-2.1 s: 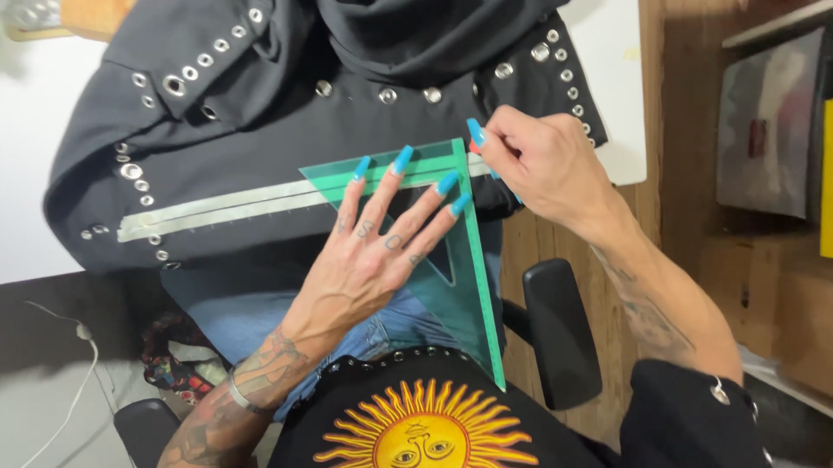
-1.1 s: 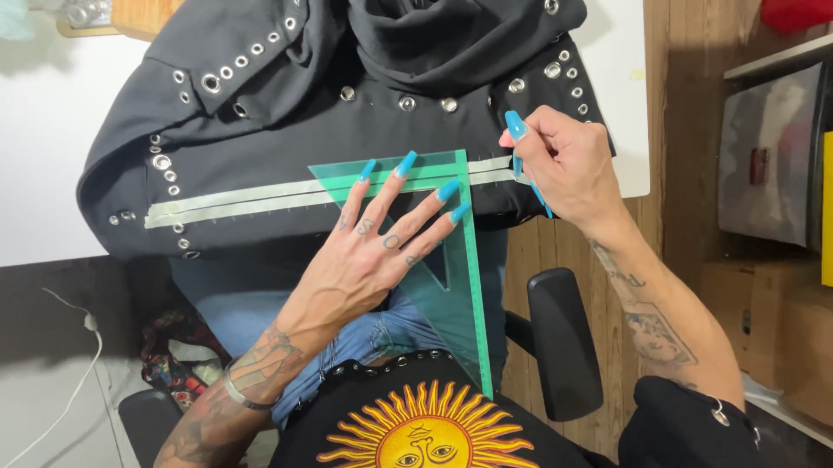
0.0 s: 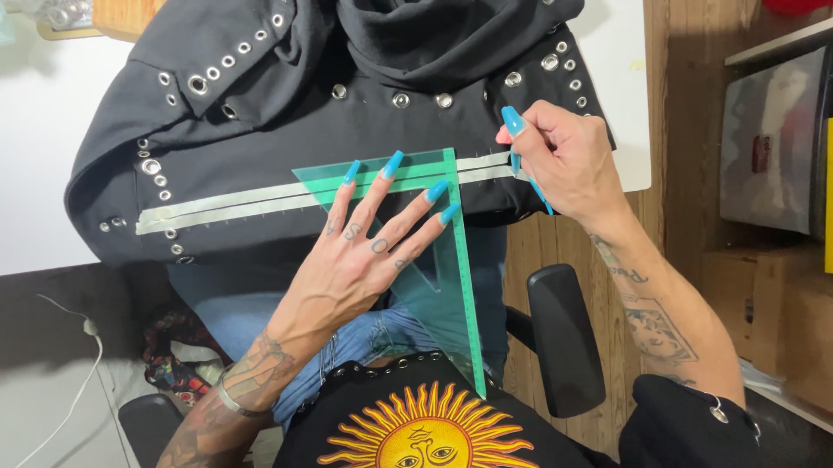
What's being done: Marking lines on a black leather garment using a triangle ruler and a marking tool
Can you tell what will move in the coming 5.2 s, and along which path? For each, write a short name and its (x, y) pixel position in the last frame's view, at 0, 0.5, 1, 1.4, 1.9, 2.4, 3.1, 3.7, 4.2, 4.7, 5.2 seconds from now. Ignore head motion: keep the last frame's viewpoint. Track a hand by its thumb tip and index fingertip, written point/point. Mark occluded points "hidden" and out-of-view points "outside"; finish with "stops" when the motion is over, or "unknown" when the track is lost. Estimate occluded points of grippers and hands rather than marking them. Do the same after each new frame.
red tailor's chalk: (504, 135) (509, 134) (509, 133) (508, 132) (457, 154) (458, 151) (483, 150) (476, 151) (472, 148) (472, 155) (500, 130)
left hand: (397, 234)/(447, 217) (398, 236)/(446, 215) (401, 238)/(447, 214) (384, 244)/(444, 218) (383, 243)/(442, 219) (388, 246)/(442, 220) (391, 241)/(443, 217) (387, 239)/(438, 215) stops
right hand: (512, 122)/(505, 149) (519, 120)/(512, 147) (519, 120)/(512, 149) (517, 123)/(510, 144) (468, 141)/(495, 169) (465, 139)/(487, 164) (485, 134)/(508, 163) (475, 135)/(490, 162) (475, 134)/(492, 161) (477, 141)/(504, 168) (508, 114)/(504, 142)

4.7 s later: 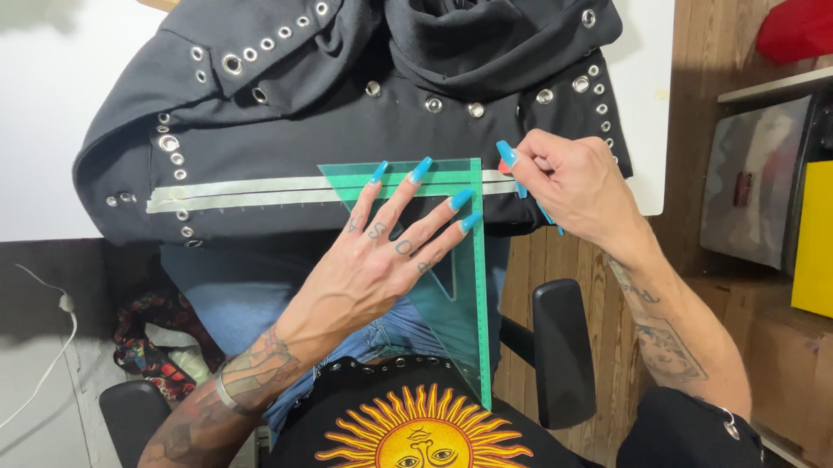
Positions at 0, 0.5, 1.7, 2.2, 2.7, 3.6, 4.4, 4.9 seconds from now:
green transparent triangle ruler: (431, 244) (429, 243) (420, 248) (420, 245) (422, 246) (416, 255) stops
red tailor's chalk: (506, 165) (537, 144) (546, 144) (545, 145) (544, 145) (547, 145) (475, 175) (482, 163)
left hand: (416, 244)/(469, 223) (410, 243)/(467, 223) (406, 246)/(459, 228) (402, 243)/(459, 226) (391, 241)/(460, 226) (397, 253)/(455, 231) (400, 257)/(452, 234) (395, 258)/(450, 236)
right hand: (513, 152)/(537, 182) (548, 128)/(537, 156) (558, 126)/(543, 154) (556, 128)/(547, 162) (554, 128)/(548, 163) (559, 128)/(546, 152) (483, 160)/(509, 195) (490, 149)/(485, 175)

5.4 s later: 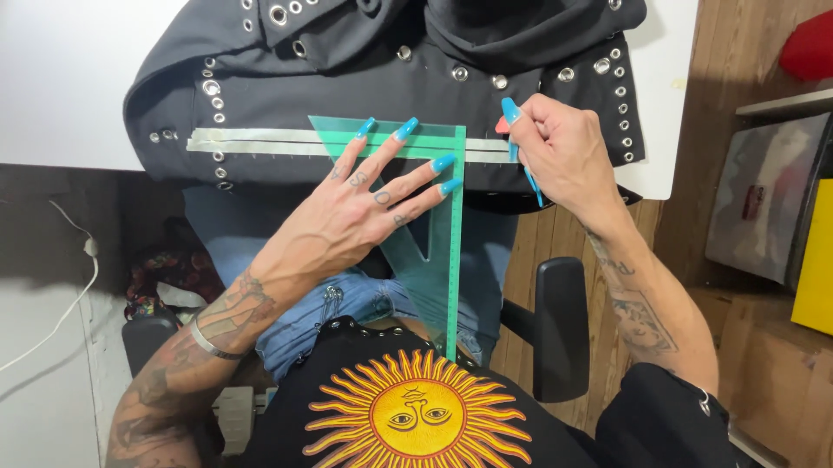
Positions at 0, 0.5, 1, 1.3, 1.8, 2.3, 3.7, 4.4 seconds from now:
green transparent triangle ruler: (410, 203) (413, 202) (413, 202) (414, 204) (412, 207) (411, 208) (391, 203) (394, 204)
red tailor's chalk: (504, 126) (503, 124) (507, 124) (505, 124) (478, 130) (473, 134) (486, 118) (486, 119)
left hand: (396, 205)/(449, 185) (403, 203)/(453, 186) (403, 204)/(453, 187) (402, 205)/(453, 187) (401, 209)/(451, 189) (402, 210)/(449, 190) (384, 206)/(431, 186) (383, 207)/(432, 187)
right hand: (508, 108)/(504, 139) (514, 112)/(503, 137) (517, 111)/(508, 138) (513, 109)/(507, 140) (487, 115)/(509, 150) (482, 116)/(503, 147) (490, 102)/(486, 132) (490, 102)/(485, 132)

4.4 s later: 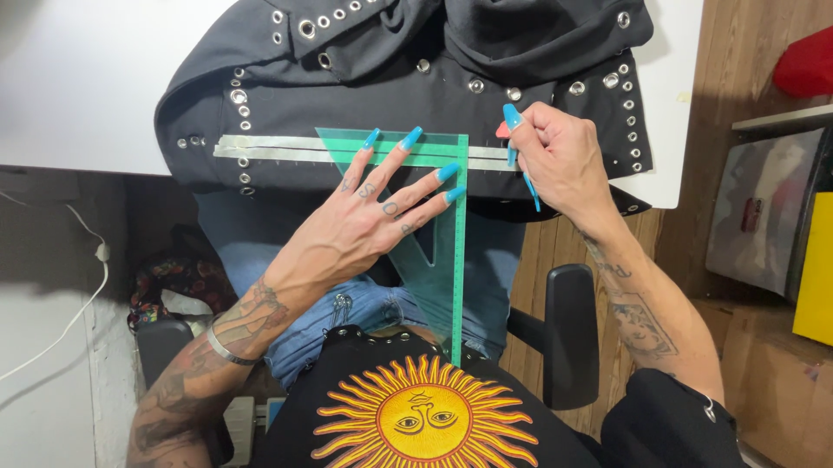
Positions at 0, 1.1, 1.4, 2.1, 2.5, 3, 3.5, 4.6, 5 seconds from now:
green transparent triangle ruler: (415, 211) (415, 208) (414, 211) (410, 214) (406, 214) (397, 209) stops
red tailor's chalk: (504, 130) (503, 130) (497, 133) (471, 145) (488, 128) stops
left hand: (405, 213)/(453, 194) (405, 212)/(452, 193) (403, 217)/(451, 195) (399, 215)/(447, 196) (393, 215)/(442, 195) (383, 214)/(432, 192) stops
right hand: (509, 114)/(502, 143) (510, 115)/(502, 144) (502, 123)/(513, 154) (479, 132)/(505, 159) (497, 115)/(486, 140) (503, 109)/(490, 136) (497, 109)/(489, 136) stops

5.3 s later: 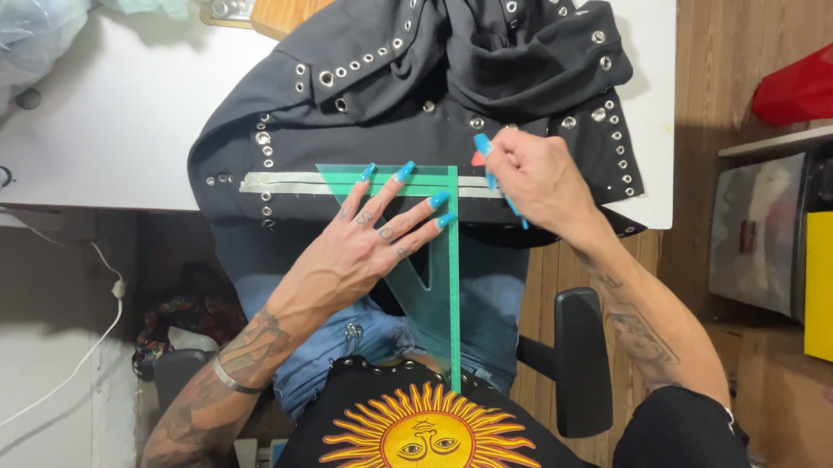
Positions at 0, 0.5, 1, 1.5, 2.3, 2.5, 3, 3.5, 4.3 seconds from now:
green transparent triangle ruler: (413, 242) (407, 239) (402, 240) (393, 234) stops
red tailor's chalk: (479, 159) (461, 170) (484, 153) stops
left hand: (399, 240)/(445, 220) (395, 240)/(441, 219) (385, 240)/(434, 221) stops
right hand: (486, 147)/(497, 173) (464, 158)/(488, 185) (492, 140)/(481, 163) (489, 139)/(482, 164) stops

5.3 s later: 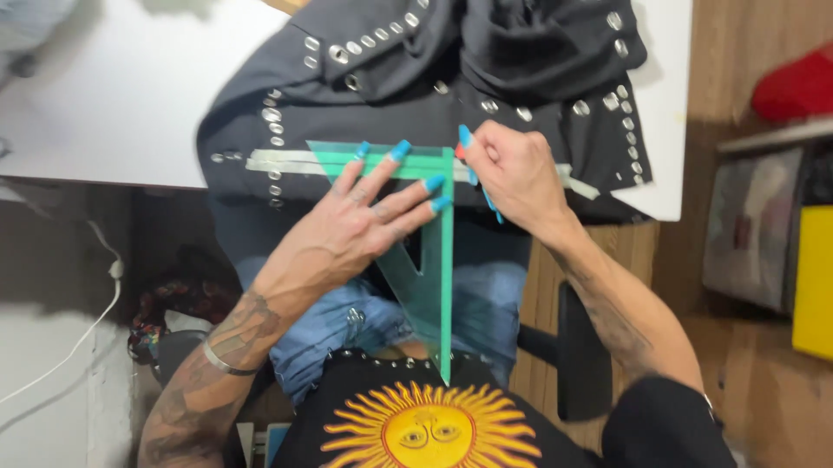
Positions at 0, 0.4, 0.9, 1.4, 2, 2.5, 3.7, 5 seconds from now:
green transparent triangle ruler: (404, 226) (403, 227) (394, 227) (387, 225) (389, 226) (396, 229) (393, 223) (388, 209)
red tailor's chalk: (461, 152) (459, 156) (473, 144) (473, 145) (471, 147) (474, 146) (475, 148) (483, 140)
left hand: (397, 226)/(439, 206) (394, 229)/(435, 208) (383, 228)/(426, 208) (376, 228)/(420, 206) (378, 225)/(423, 204) (381, 226)/(430, 205) (378, 222)/(429, 202) (373, 213)/(422, 192)
right hand: (466, 145)/(488, 169) (465, 144)/(483, 171) (484, 136)/(472, 159) (483, 134)/(474, 159) (479, 135)/(472, 159) (480, 134)/(479, 167) (479, 132)/(474, 160) (489, 125)/(482, 153)

